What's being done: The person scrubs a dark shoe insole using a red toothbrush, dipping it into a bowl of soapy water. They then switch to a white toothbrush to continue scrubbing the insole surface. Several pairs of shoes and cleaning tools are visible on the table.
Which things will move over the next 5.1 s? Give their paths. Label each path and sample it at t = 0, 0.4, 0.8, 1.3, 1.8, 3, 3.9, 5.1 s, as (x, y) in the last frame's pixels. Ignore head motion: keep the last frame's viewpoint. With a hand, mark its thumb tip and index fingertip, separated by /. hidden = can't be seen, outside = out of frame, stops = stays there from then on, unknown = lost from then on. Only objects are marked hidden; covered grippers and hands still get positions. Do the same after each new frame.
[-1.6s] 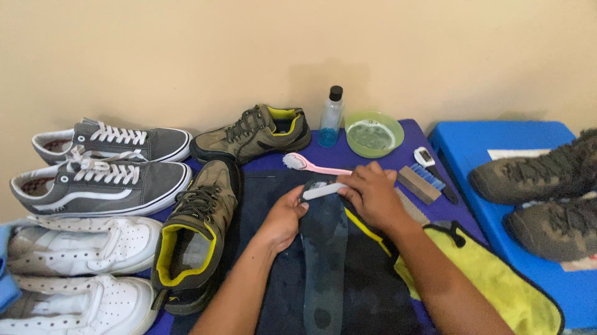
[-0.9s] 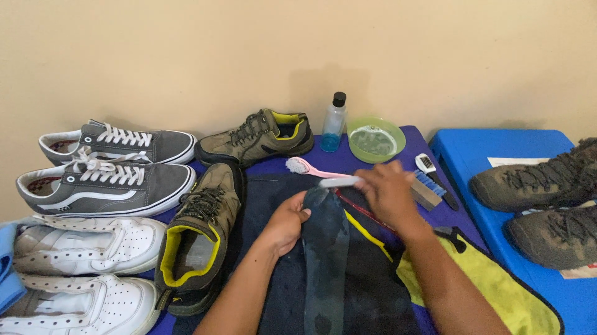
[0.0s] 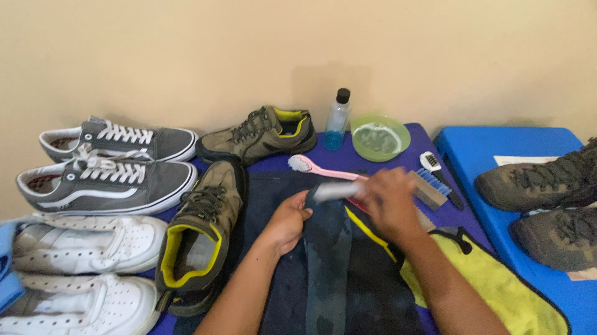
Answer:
white toothbrush: (343, 190) (338, 191) (352, 176) (339, 188) (350, 178) (323, 210) (329, 219) (326, 245)
dark shoe insole: (327, 259) (327, 263) (326, 262) (327, 260) (326, 258) (315, 281) stops
left hand: (316, 214)/(325, 194) (313, 210)/(320, 192) (314, 215)/(322, 196) (315, 211)/(323, 190) (311, 209)/(319, 192) (294, 208)/(302, 203) (294, 206)/(300, 203) (300, 208)/(306, 202)
right hand: (359, 193)/(359, 189) (352, 192)/(348, 184) (364, 179)/(363, 172) (351, 190)/(348, 181) (362, 182)/(359, 176) (335, 214)/(322, 207) (342, 224)/(326, 217) (338, 259)/(327, 241)

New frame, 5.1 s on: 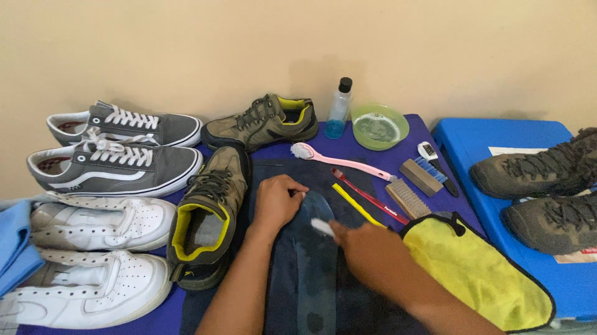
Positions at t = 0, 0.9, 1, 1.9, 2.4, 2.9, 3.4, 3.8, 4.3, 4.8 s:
white toothbrush: (327, 229) (331, 216) (326, 211) (324, 213) (315, 236) (319, 269) (408, 133) (391, 131) (395, 129) (407, 136)
dark shoe insole: (316, 263) (315, 264) (314, 265) (314, 266) (314, 266) (314, 267) (316, 258) (320, 242) (321, 238) (318, 234)
left hand: (302, 194)/(308, 188) (302, 194)/(307, 190) (302, 195)/(307, 190) (301, 195)/(307, 191) (303, 194)/(307, 190) (303, 196)/(306, 190) (314, 197)/(316, 191) (301, 175)/(291, 159) (306, 187)/(307, 171) (291, 185)/(294, 171)
right hand: (338, 241)/(328, 225) (342, 233)/(333, 207) (335, 231)/(331, 206) (330, 235)/(328, 209) (337, 261)/(319, 233) (346, 297)/(321, 262) (413, 150)/(419, 142) (405, 134)/(399, 130) (408, 135)/(402, 128) (420, 144)/(412, 143)

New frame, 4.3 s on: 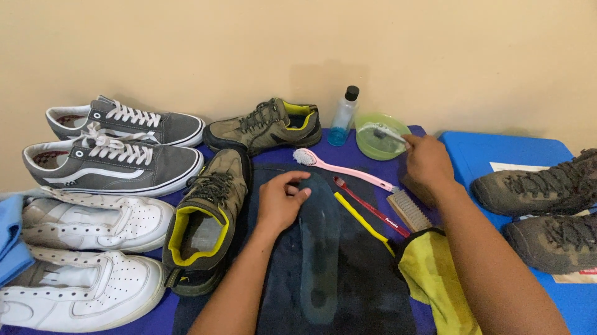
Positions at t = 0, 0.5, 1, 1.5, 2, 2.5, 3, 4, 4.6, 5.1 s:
white toothbrush: (396, 137) (408, 144) (320, 229) (318, 257) (312, 245) (310, 215) (308, 207) (321, 234) (328, 230) (333, 216)
left hand: (306, 192)/(306, 177) (290, 190)/(294, 176) (285, 194)/(305, 184) (292, 200)/(305, 184) (293, 203)/(305, 186) (290, 202)/(304, 186) (290, 203)/(303, 186) (298, 206)/(304, 187) stops
right hand: (410, 144)/(403, 136) (422, 153)/(412, 151) (341, 272)/(325, 233) (336, 308)/(325, 263) (321, 288)/(316, 251) (312, 248)/(313, 217) (308, 238)/(311, 211) (327, 276)/(323, 238) (337, 266)/(332, 233) (339, 249)/(336, 218)

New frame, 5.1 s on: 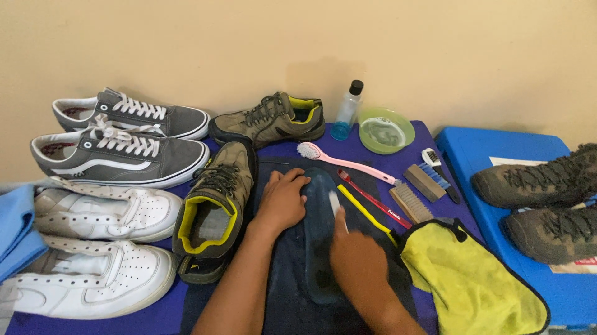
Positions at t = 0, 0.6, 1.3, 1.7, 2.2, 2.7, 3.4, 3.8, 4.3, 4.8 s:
white toothbrush: (337, 207) (329, 192) (331, 185) (329, 188) (325, 184) (332, 199) (329, 187) (331, 193) (328, 184) (331, 192)
left hand: (303, 199)/(309, 178) (302, 198)/(307, 178) (303, 198)/(310, 181) (303, 200)/(309, 180) (302, 200)/(308, 180) (302, 198)/(308, 182) (303, 199)/(309, 179) (303, 201)/(309, 178) (301, 199)/(308, 180) (304, 206)/(319, 170)
right hand: (343, 239)/(340, 210) (332, 217)/(332, 195) (334, 207)/(334, 189) (331, 215)/(332, 190) (328, 207)/(329, 184) (339, 226)/(338, 204) (330, 210)/(333, 188) (333, 220)/(335, 196) (331, 205)/(332, 188) (331, 217)/(334, 195)

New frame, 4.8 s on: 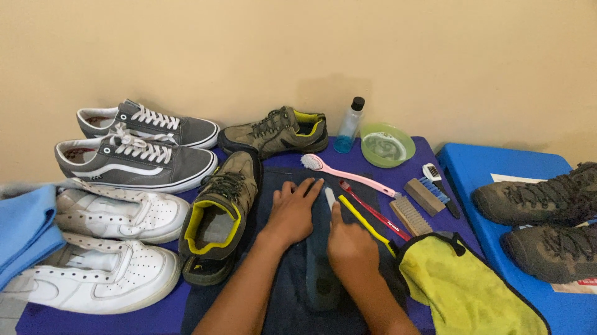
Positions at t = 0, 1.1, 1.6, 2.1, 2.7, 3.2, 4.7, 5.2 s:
white toothbrush: (332, 202) (339, 223) (340, 217) (331, 203) (343, 226) (346, 233) (338, 205) (336, 194)
left hand: (306, 215)/(322, 180) (307, 213)/(324, 189) (308, 209)/(324, 189) (313, 210)/(324, 189) (313, 211)/(324, 189) (320, 213)/(322, 188) stops
right hand: (331, 226)/(335, 205) (338, 250)/(343, 226) (342, 244)/(343, 219) (329, 227)/(336, 205) (348, 266)/(345, 231) (352, 271)/(350, 238) (337, 230)/(343, 208) (334, 217)/(339, 197)

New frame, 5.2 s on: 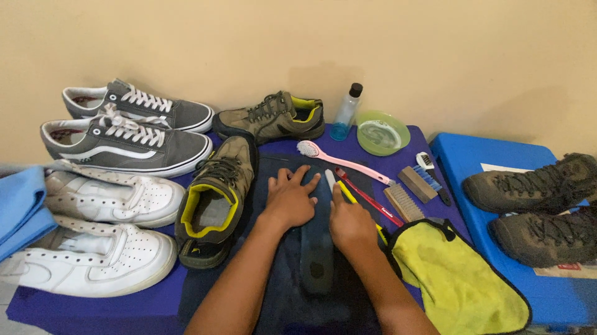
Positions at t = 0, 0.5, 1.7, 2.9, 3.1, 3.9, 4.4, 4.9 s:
white toothbrush: (332, 183) (336, 197) (394, 168) (400, 141) (363, 157) (333, 187) (321, 174) (327, 178)
left hand: (315, 201)/(318, 176) (315, 201)/(317, 180) (314, 201)/(318, 179) (328, 204)/(311, 173) stops
right hand: (330, 205)/(335, 186) (341, 222)/(341, 202) (404, 186)/(404, 172) (413, 147)/(407, 155) (382, 172)/(375, 167) (344, 212)/(340, 194) (329, 197)/(326, 178) (335, 203)/(334, 184)

